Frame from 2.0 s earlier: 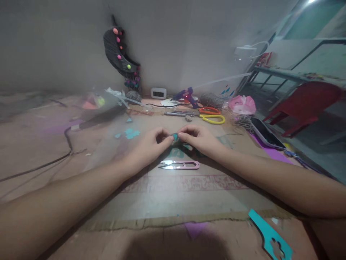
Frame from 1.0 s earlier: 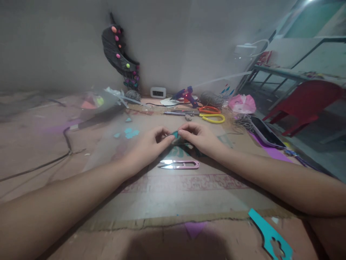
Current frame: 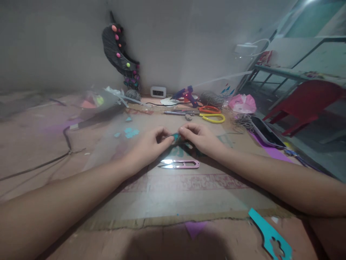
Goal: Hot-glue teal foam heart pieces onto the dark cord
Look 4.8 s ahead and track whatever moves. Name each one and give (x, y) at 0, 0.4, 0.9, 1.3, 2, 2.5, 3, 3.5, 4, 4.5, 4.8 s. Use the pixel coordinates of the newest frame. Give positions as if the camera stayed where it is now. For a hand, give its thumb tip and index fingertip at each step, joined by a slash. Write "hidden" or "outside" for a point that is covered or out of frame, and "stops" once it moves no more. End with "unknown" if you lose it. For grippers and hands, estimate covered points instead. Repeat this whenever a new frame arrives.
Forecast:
teal foam heart: (176, 136) (175, 136) (176, 137) (175, 137) (175, 133) (177, 137) (177, 138) (171, 128) stops
dark cord: (180, 139) (179, 140) (180, 140) (180, 140) (176, 129) (176, 132) (181, 136) (180, 135) (181, 140) stops
left hand: (174, 138)/(171, 143) (174, 138)/(171, 143) (174, 137)/(171, 142) (174, 137)/(170, 142) (175, 134)/(174, 139) (175, 136)/(174, 143) (176, 136)/(172, 145) (169, 128)/(168, 136) stops
right hand: (177, 130)/(179, 136) (176, 134)/(177, 137) (176, 133)/(177, 137) (176, 133)/(178, 137) (177, 132)/(179, 135) (181, 137)/(171, 116) (182, 132)/(178, 131) (182, 158)/(178, 143) (208, 102)/(203, 102) (188, 100)/(191, 97) (187, 98)/(189, 94)

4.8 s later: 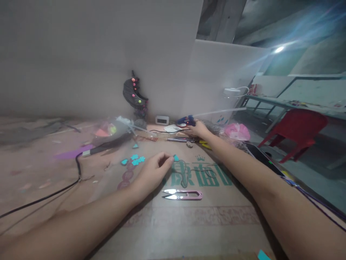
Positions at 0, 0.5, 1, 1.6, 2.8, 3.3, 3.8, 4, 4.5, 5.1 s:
dark cord: (184, 170) (184, 169) (181, 164) (179, 164) (178, 165) (179, 165) (179, 165) stops
blue hot glue gun: (187, 121) (208, 140) (206, 158) (205, 159) (205, 158) (205, 158) (205, 159) (206, 158) (205, 159) (221, 132)
right hand: (187, 126)/(189, 122) (201, 147)/(198, 149) (199, 164)/(198, 164) (197, 164)/(198, 164) (196, 164)/(197, 163) (196, 163)/(198, 162) (196, 164)/(197, 162) (196, 164)/(198, 163) (197, 164)/(199, 162) (211, 136)/(204, 142)

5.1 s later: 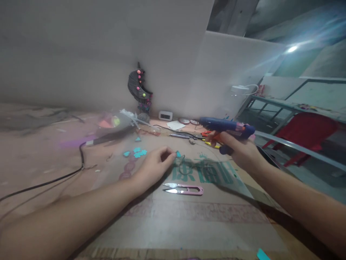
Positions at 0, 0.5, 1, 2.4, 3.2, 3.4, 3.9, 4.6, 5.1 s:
teal foam heart: (178, 155) (178, 154) (177, 152) (182, 164) (185, 170) (186, 171) (179, 155) (180, 160) (181, 161)
dark cord: (183, 162) (182, 162) (182, 161) (183, 158) (183, 162) (181, 161) (179, 151) (178, 155) (179, 155)
blue hot glue gun: (227, 129) (189, 116) (187, 119) stops
left hand: (176, 154)/(174, 160) (176, 153)/(173, 160) (174, 151)/(171, 158) (182, 162)/(179, 170) (185, 168)/(182, 175) (185, 169)/(181, 175) (178, 155)/(175, 162) (179, 160)/(177, 165) (179, 160)/(178, 166)
right hand: (216, 132)/(208, 138) (187, 120)/(187, 120) (191, 123)/(193, 124) (185, 154)/(182, 156) (186, 157)/(182, 160) (184, 156)/(179, 153) (184, 154)/(184, 158) (181, 157)/(182, 160) (183, 154)/(182, 160)

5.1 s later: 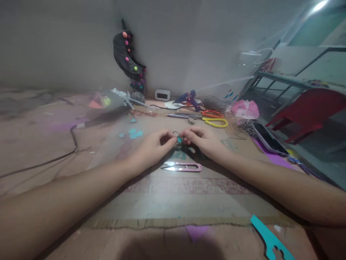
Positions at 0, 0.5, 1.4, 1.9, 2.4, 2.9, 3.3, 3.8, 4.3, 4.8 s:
right hand: (181, 133)/(181, 139) (189, 125)/(182, 128) (185, 130)/(180, 133) (181, 134)/(180, 135) (187, 128)/(188, 136) (185, 132)/(181, 135) (181, 139)/(179, 141) (181, 138)/(182, 145) (181, 141)/(182, 145) (182, 138)/(183, 145)

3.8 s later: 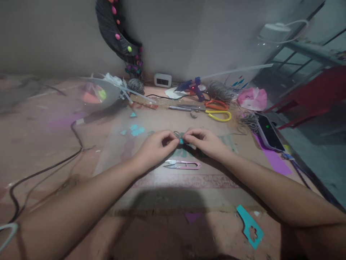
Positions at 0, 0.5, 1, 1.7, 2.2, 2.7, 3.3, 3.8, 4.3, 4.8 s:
teal foam heart: (181, 141) (181, 142) (181, 141) (181, 140) (179, 136) (174, 131) (174, 133) (175, 135) (177, 139) (177, 140)
pink thread snips: (183, 165) (183, 165) (183, 165) (183, 165) (183, 165) (180, 166) (191, 137) (191, 138) (190, 141) (190, 141)
left hand: (178, 140)/(177, 146) (179, 141)/(178, 146) (178, 140)/(177, 145) (179, 139)/(178, 144) (178, 136)/(176, 141) (174, 131)/(171, 137) (174, 133)/(171, 139) (175, 134)/(172, 140) (177, 137)/(172, 143) (176, 138)/(172, 144)
right hand: (183, 138)/(183, 142) (182, 140)/(183, 143) (183, 138)/(184, 143) (184, 135)/(183, 140) (188, 131)/(189, 137) (183, 167)/(178, 166) (193, 137)/(182, 132) (192, 137)/(183, 134) (191, 138)/(182, 135) (190, 139)/(183, 136)

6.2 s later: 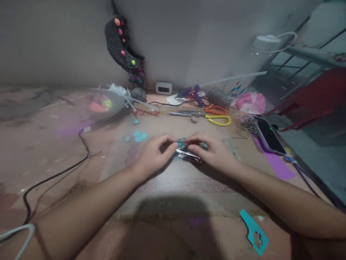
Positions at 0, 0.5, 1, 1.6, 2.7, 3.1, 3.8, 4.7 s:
teal foam heart: (180, 144) (184, 149) (191, 138) (166, 127) (140, 127) stops
dark cord: hidden hidden hidden hidden (181, 138) (185, 132) (185, 127) (188, 129)
left hand: (176, 144)/(176, 147) (181, 150)/(180, 152) (184, 154)/(181, 155) (182, 155)/(179, 156) (174, 139)/(173, 143) (171, 140)/(167, 150) (128, 130)/(126, 132) (137, 135)/(136, 134)
right hand: (187, 148)/(183, 145) (186, 147)/(186, 149) (193, 135)/(194, 141) (169, 124)/(170, 126) (184, 143)/(182, 136) (192, 130)/(188, 132) (195, 127)/(193, 128) (201, 121)/(199, 115)

